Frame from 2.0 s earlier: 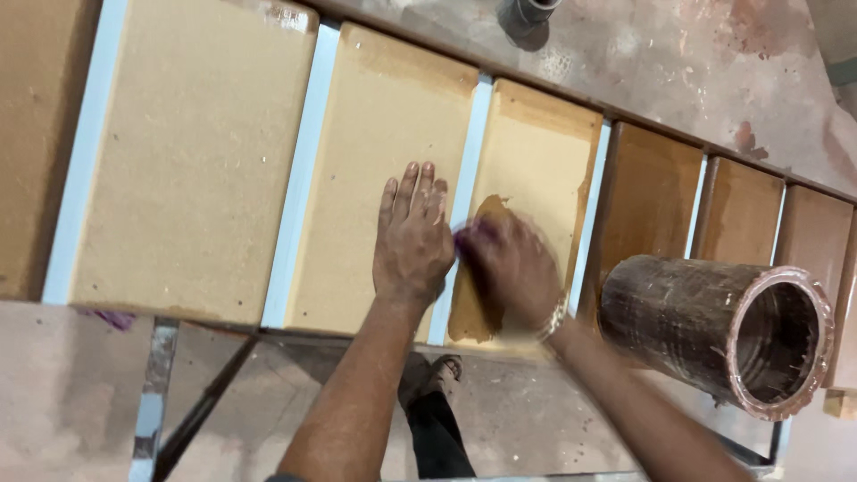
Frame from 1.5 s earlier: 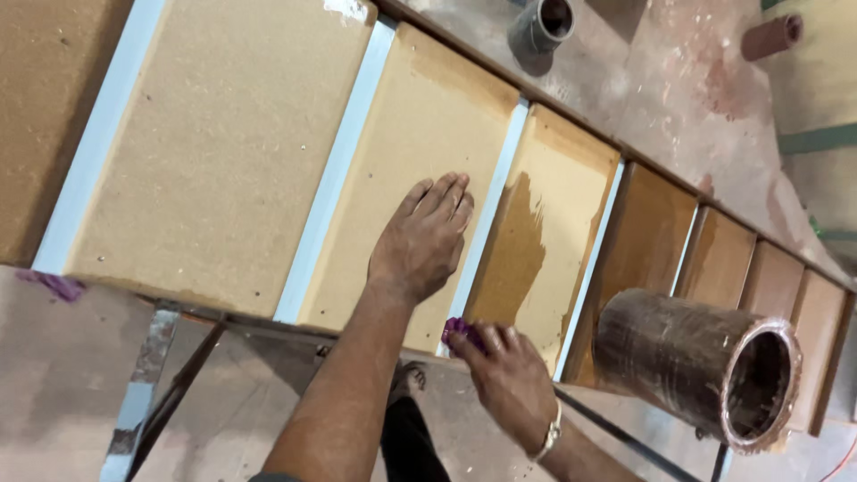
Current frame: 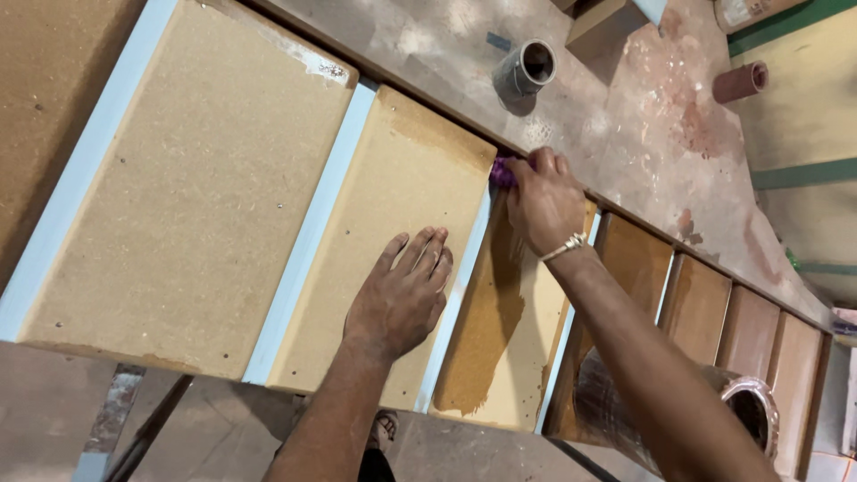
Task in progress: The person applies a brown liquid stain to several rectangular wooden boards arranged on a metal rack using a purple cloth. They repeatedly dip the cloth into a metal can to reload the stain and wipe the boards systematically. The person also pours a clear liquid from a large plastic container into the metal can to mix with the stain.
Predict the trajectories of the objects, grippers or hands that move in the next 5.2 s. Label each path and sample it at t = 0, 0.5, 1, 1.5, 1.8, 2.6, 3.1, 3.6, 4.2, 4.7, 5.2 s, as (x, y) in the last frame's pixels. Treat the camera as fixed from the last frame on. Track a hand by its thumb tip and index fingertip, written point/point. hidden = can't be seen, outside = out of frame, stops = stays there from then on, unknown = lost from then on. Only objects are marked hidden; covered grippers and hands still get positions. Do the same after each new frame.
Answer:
purple cloth: (503, 173) (516, 176) (456, 311) (463, 244) (437, 370) outside (667, 406) outside (539, 300) (529, 267) (498, 352)
left hand: (439, 294)/(442, 253) (439, 290)/(445, 248) (431, 277)/(430, 231) (425, 276)/(428, 229) (423, 277)/(430, 231) (430, 271)/(432, 226) (449, 289)/(456, 249) (447, 291)/(451, 247) stops
right hand: (515, 189)/(509, 164) (524, 193)/(518, 165) (470, 325)/(463, 290) (461, 255)/(465, 243) (435, 380)/(447, 348) outside (662, 410)/(670, 394) outside/(802, 468) (540, 321)/(545, 289) (538, 284)/(529, 257) (477, 375)/(485, 345)

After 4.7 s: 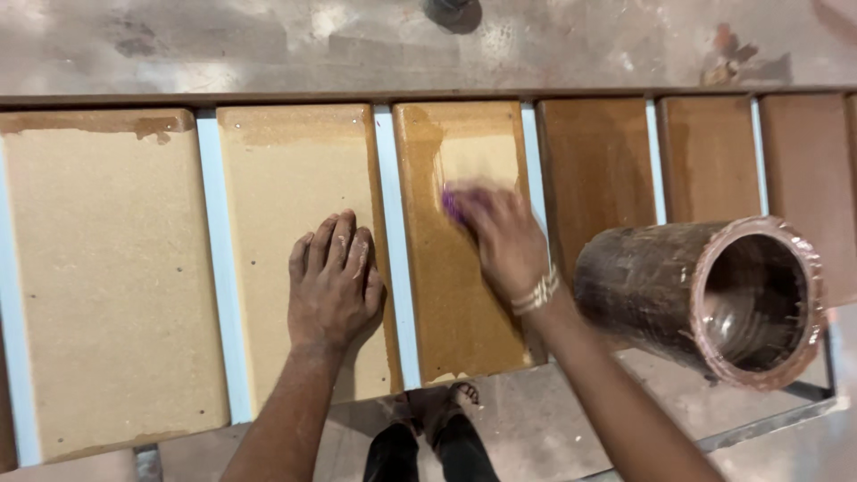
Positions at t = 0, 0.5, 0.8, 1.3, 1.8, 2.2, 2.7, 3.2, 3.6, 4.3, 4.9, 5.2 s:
purple cloth: (463, 204) (459, 305) (403, 121) (519, 329) (466, 234) (537, 370) (514, 388) (457, 419) (498, 389) (466, 121) (502, 181) (491, 344)
left hand: (373, 270)/(362, 229) (376, 271)/(363, 229) (373, 274)/(362, 231) (373, 268)/(360, 226) (371, 273)/(361, 230) (367, 268)/(354, 230) (357, 257)/(347, 228) (362, 262)/(354, 231) (368, 266)/(355, 225) (370, 266)/(356, 228) (369, 264)/(355, 226) (367, 273)/(355, 226)
right hand: (483, 216)/(457, 194) (449, 335)/(437, 306) (430, 142)/(399, 106) (534, 355)/(516, 327) (482, 252)/(463, 226) (538, 390)/(535, 367) (507, 395)/(525, 385) (446, 425)/(474, 401) (504, 404)/(510, 372) (481, 141)/(475, 108) (522, 213)/(506, 188) (496, 366)/(476, 335)

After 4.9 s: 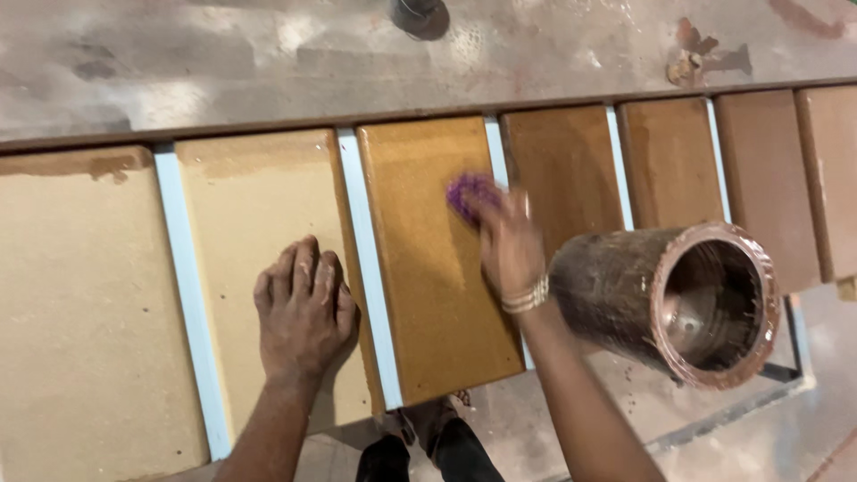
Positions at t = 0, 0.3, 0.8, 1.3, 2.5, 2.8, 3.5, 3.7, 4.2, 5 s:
purple cloth: (471, 195) (470, 360) (409, 301) (751, 353) (651, 370) (317, 377) (230, 311) (177, 185) (198, 249) (172, 159)
left hand: (342, 290)/(325, 253) (340, 299)/(325, 253) (340, 301)/(326, 252) (341, 302)/(326, 252) (302, 327)/(293, 295) (146, 336)/(124, 300) (154, 331)/(133, 283) (153, 333)/(135, 285) (157, 339)/(131, 291) (154, 340)/(130, 292)
right hand: (493, 226)/(476, 203) (476, 381)/(454, 352) (435, 323)/(392, 298) (766, 361)/(751, 316) (749, 405)/(680, 319) (309, 372)/(296, 317) (243, 338)/(221, 314) (198, 202)/(171, 181) (233, 266)/(194, 244) (199, 183)/(176, 160)

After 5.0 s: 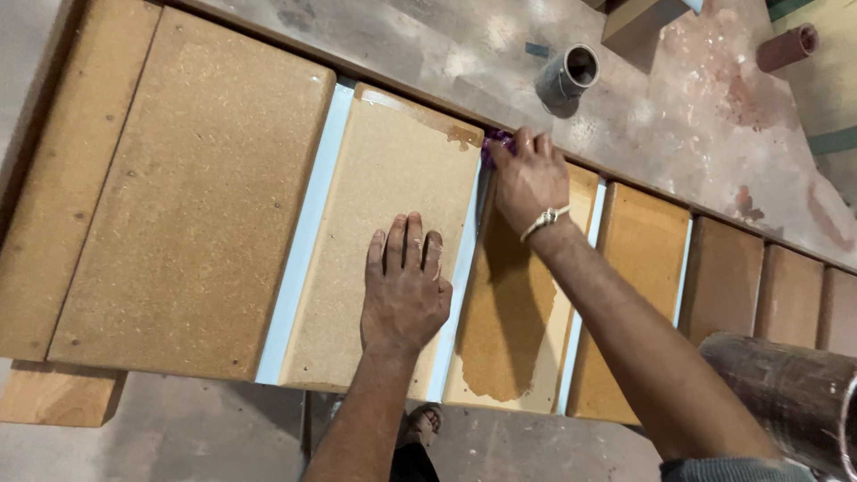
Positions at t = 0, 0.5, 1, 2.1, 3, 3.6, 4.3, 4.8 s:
purple cloth: (497, 145) (481, 159) (473, 196) (487, 181) (452, 287) (466, 285) (448, 322) (475, 378)
left hand: (437, 277)/(429, 231) (435, 276)/(428, 230) (431, 280)/(424, 223) (427, 282)/(423, 224) (409, 269)/(421, 229) (423, 269)/(421, 228) (431, 273)/(425, 226) (434, 273)/(430, 226)
right hand: (510, 171)/(493, 146) (496, 174)/(490, 155) (492, 185)/(489, 171) (501, 199)/(496, 162) (436, 322)/(455, 289) (457, 304)/(471, 272) (442, 350)/(456, 307) (485, 395)/(472, 367)

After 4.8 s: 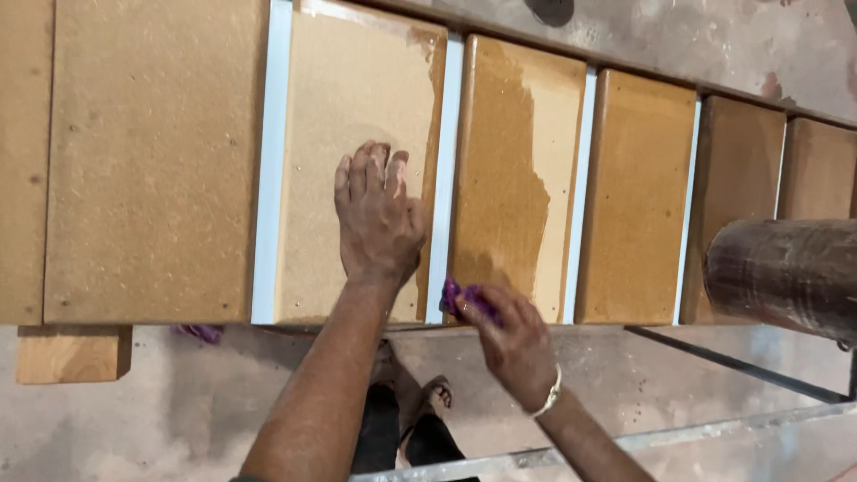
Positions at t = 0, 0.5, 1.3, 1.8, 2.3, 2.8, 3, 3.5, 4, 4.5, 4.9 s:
purple cloth: (469, 301) (530, 313) (541, 250) (656, 480) (847, 455) (818, 257) (838, 265) outside (599, 263) (527, 288) (548, 79)
left hand: (410, 200)/(398, 151) (408, 202)/(396, 162) (428, 217)/(428, 166) (442, 223)/(434, 185) (510, 360)/(516, 326) (581, 379)/(581, 348) (537, 379)/(534, 351) (555, 389)/(552, 355) (469, 254)/(462, 221) (437, 171)/(424, 128) (438, 176)/(427, 131)
right hand: (482, 317)/(463, 290) (536, 344)/(525, 312) (550, 267)/(544, 246) (692, 475)/(666, 420) outside/(848, 398) (830, 269)/(819, 254) (771, 258)/(768, 248) outside (605, 259)/(590, 229) (528, 309)/(509, 273) (551, 94)/(542, 61)

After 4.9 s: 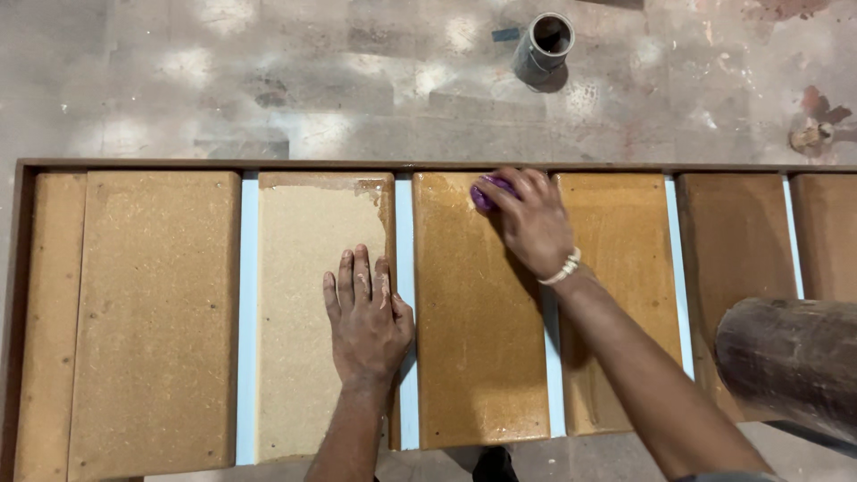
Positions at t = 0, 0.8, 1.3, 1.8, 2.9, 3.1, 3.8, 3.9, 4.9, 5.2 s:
purple cloth: (490, 193) (435, 220) (429, 228) (485, 441) (450, 181) (447, 178) (363, 175) (486, 169) (595, 242) (637, 186)
left hand: (393, 300)/(379, 259) (389, 306)/(375, 264) (379, 305)/(371, 263) (376, 303)/(373, 265) (383, 307)/(372, 266) (385, 304)/(374, 266) (386, 308)/(370, 268) (385, 308)/(370, 267) (381, 303)/(373, 268) (375, 306)/(367, 272)
right hand: (496, 205)/(480, 178) (439, 239)/(429, 224) (431, 241)/(412, 227) (483, 476)/(452, 463) (452, 202)/(442, 176) (452, 199)/(439, 177) (378, 181)/(369, 165) (479, 177)/(483, 160) (602, 256)/(592, 234) (646, 198)/(638, 172)

